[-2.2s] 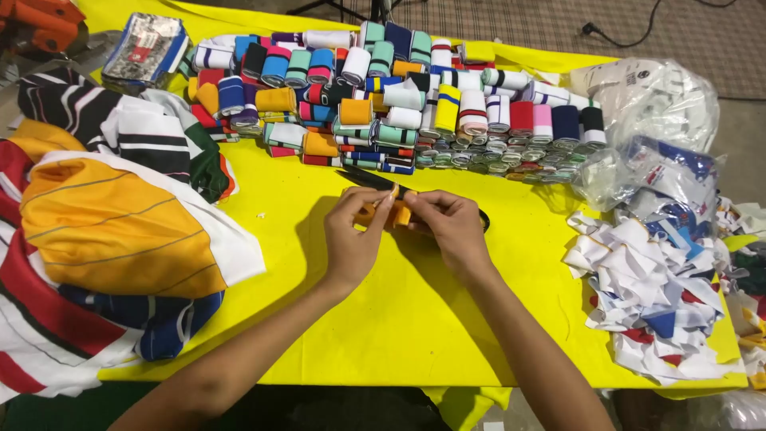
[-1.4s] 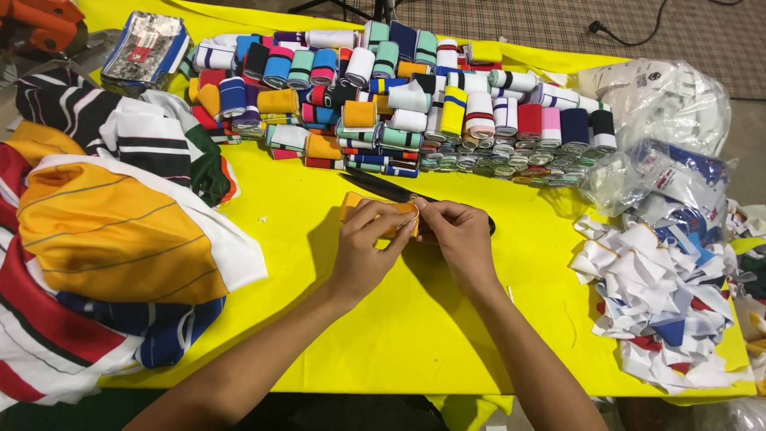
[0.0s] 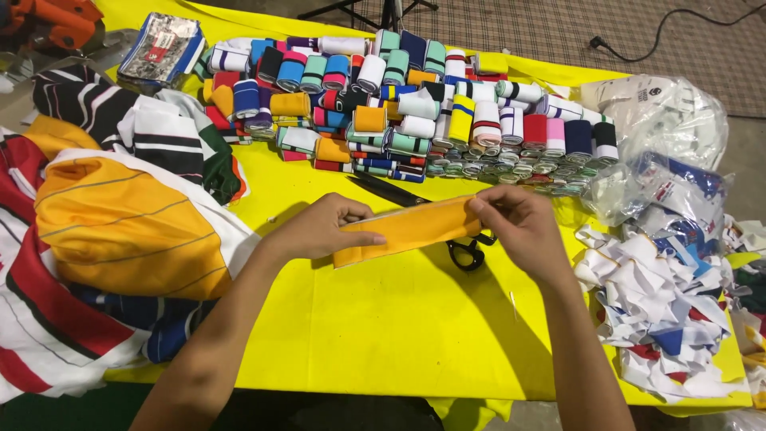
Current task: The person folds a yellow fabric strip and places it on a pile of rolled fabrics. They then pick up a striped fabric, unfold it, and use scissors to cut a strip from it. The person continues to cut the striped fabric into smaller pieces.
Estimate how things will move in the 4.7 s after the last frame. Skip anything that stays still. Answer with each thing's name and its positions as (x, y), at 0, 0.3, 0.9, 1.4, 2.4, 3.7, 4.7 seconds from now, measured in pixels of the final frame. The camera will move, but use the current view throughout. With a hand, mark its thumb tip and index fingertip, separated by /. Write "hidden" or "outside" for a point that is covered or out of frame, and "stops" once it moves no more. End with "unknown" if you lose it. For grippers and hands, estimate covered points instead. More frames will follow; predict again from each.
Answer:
yellow fabric strip: (409, 229) (404, 236) (380, 256) (375, 266) stops
left hand: (381, 239)/(374, 241) (374, 268)/(368, 281) (401, 320)/(352, 365) (364, 215)/(363, 196) (357, 209)/(367, 199) (363, 218)/(371, 204) (369, 228)/(372, 211)
right hand: (473, 207)/(467, 203) (448, 205)/(448, 204) (376, 198)/(374, 195) (370, 209)/(368, 201) (380, 212)/(376, 203) (376, 219)/(376, 210) (376, 225)/(381, 220)

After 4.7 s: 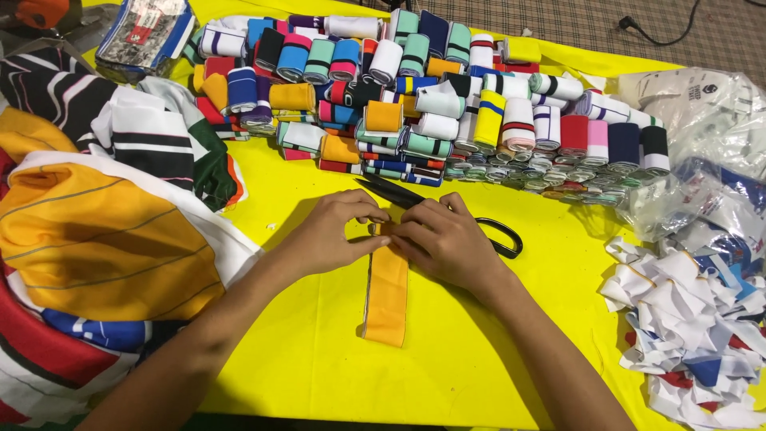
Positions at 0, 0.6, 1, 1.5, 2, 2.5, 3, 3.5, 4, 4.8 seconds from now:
yellow fabric strip: (387, 285) (392, 275) (392, 274) (392, 272) (391, 267) (392, 266) (389, 266) (388, 261) (386, 264) (391, 253)
left hand: (384, 242)/(386, 223) (383, 229)/(389, 215) (385, 224)/(392, 210) (386, 230)/(392, 216) (387, 229)/(393, 217) (387, 234)/(393, 217) (389, 233)/(393, 223) (388, 236)/(392, 221) (388, 240)/(391, 228) (389, 242)/(393, 225)
right hand: (391, 239)/(396, 235) (396, 233)/(399, 225) (398, 232)/(401, 223) (400, 235)/(400, 228) (401, 233)/(402, 225) (401, 241)/(400, 229) (400, 246)/(402, 226) stops

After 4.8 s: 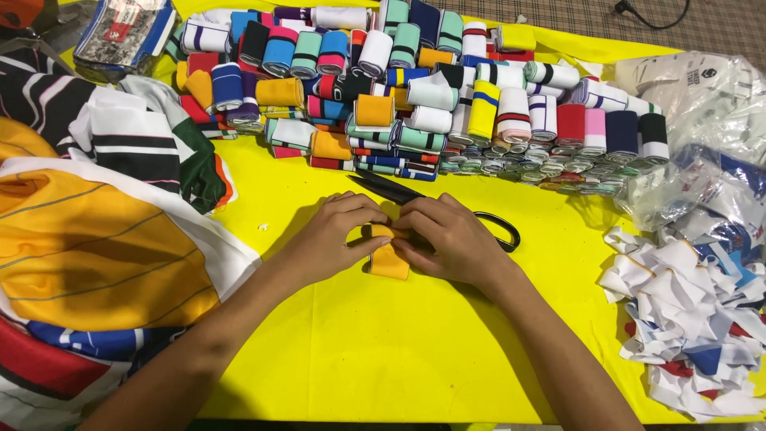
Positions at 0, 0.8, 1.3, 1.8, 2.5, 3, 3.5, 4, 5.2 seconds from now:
yellow fabric strip: (387, 251) (384, 240) (385, 235) (387, 226) (403, 205) (394, 212) (381, 215) (379, 228) (306, 133)
left hand: (384, 240)/(387, 222) (389, 242)/(392, 224) (388, 242)/(390, 223) (394, 241)/(393, 202) (380, 214)/(395, 213) (398, 231)/(397, 208) (387, 231)/(378, 205) (375, 235)/(371, 217) (310, 141)/(305, 135)
right hand: (395, 247)/(395, 230) (394, 250)/(395, 231) (395, 253)/(393, 229) (395, 241)/(397, 219) (412, 215)/(406, 203) (394, 226)/(407, 211) (389, 238)/(391, 217) (383, 243)/(381, 222) (333, 142)/(324, 125)

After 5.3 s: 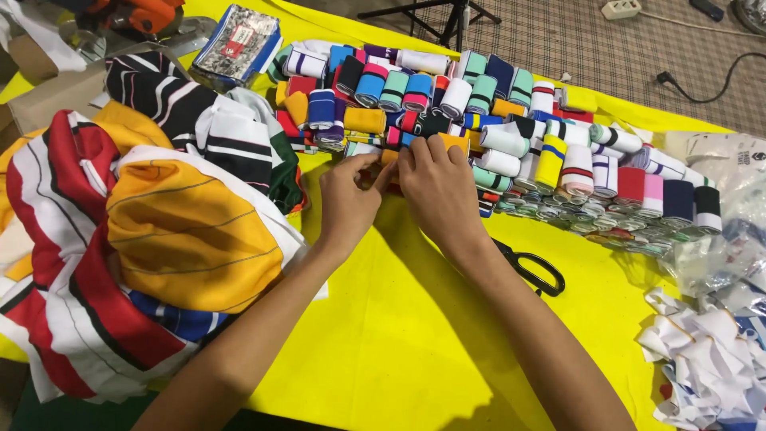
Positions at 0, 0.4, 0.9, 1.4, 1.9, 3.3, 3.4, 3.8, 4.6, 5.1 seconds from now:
left hand: (395, 168)/(386, 160) (384, 170)/(381, 146) (378, 179)/(385, 150) (383, 183)/(395, 156) (397, 188)/(414, 161) (439, 210)/(439, 149) (431, 208)/(436, 147) (424, 228)/(421, 213) (262, 248)/(264, 201) (170, 281)/(130, 236)
right hand: (409, 170)/(404, 155) (407, 168)/(405, 155) (412, 173)/(405, 161) (413, 196)/(410, 173) (439, 195)/(440, 173) (457, 188)/(470, 152) (457, 192)/(471, 154) (425, 248)/(433, 235) (324, 232)/(313, 216) (157, 229)/(145, 197)

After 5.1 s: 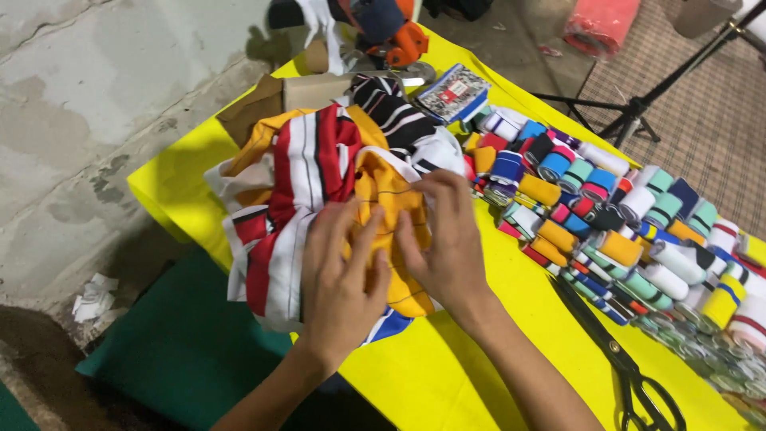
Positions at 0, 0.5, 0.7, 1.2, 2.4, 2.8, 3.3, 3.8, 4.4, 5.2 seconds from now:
yellow fabric with thin gray stripes: (385, 227) (404, 216) (409, 217) (400, 235) (346, 208) (352, 224) (404, 211) (404, 211) (404, 211) (395, 251)
red, white and black striped fabric: (299, 210) (310, 200) (316, 204) (307, 199) stops
dark green fabric with orange and white stripes: hidden hidden hidden hidden (423, 205) (426, 229) (520, 269) (639, 342) (523, 370) (401, 160)
left hand: (381, 252)/(383, 210) (334, 237)/(340, 216) (352, 240)/(344, 202) (416, 287)/(419, 225) (383, 206)/(356, 183) (384, 217)/(365, 202) (497, 297)/(488, 269) (535, 283)/(548, 285) (491, 334)/(536, 318) (398, 250)/(370, 224)
right hand: (402, 213)/(408, 188) (342, 232)/(341, 211) (349, 220)/(354, 209) (418, 196)/(427, 176) (430, 226)/(413, 223) (416, 248)/(417, 230) (567, 232)/(542, 235) (669, 362)/(668, 355) (546, 361)/(557, 319) (407, 170)/(403, 120)

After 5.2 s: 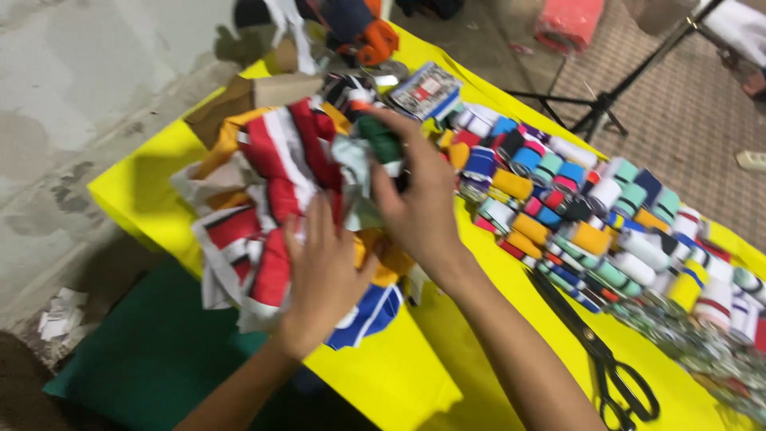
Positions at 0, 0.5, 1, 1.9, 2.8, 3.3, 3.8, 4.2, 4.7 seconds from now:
yellow fabric with thin gray stripes: (373, 249) (385, 239) (376, 231) (372, 262) (387, 272) (365, 235) stops
dark green fabric with orange and white stripes: (371, 156) (308, 165) stops
black fabric with white and pink stripes: (357, 96) (357, 96) (390, 136) (393, 161) (426, 175) (485, 241) (461, 256) (469, 266) (489, 273)
left hand: (375, 248)/(346, 223) (378, 256)/(359, 249) (354, 227)/(352, 199) (370, 238)/(365, 230) (404, 258)/(408, 211) (491, 332)/(489, 256) (538, 355)/(533, 348) (545, 384)/(549, 366) (553, 401)/(541, 335)
right hand: (377, 166)/(369, 115) (407, 174)/(414, 136) (412, 187)/(400, 186) (418, 225)/(426, 196) (468, 196)/(452, 195) (528, 264)/(501, 268) (599, 365)/(585, 366) (626, 357)/(613, 349) (647, 430)/(631, 421)

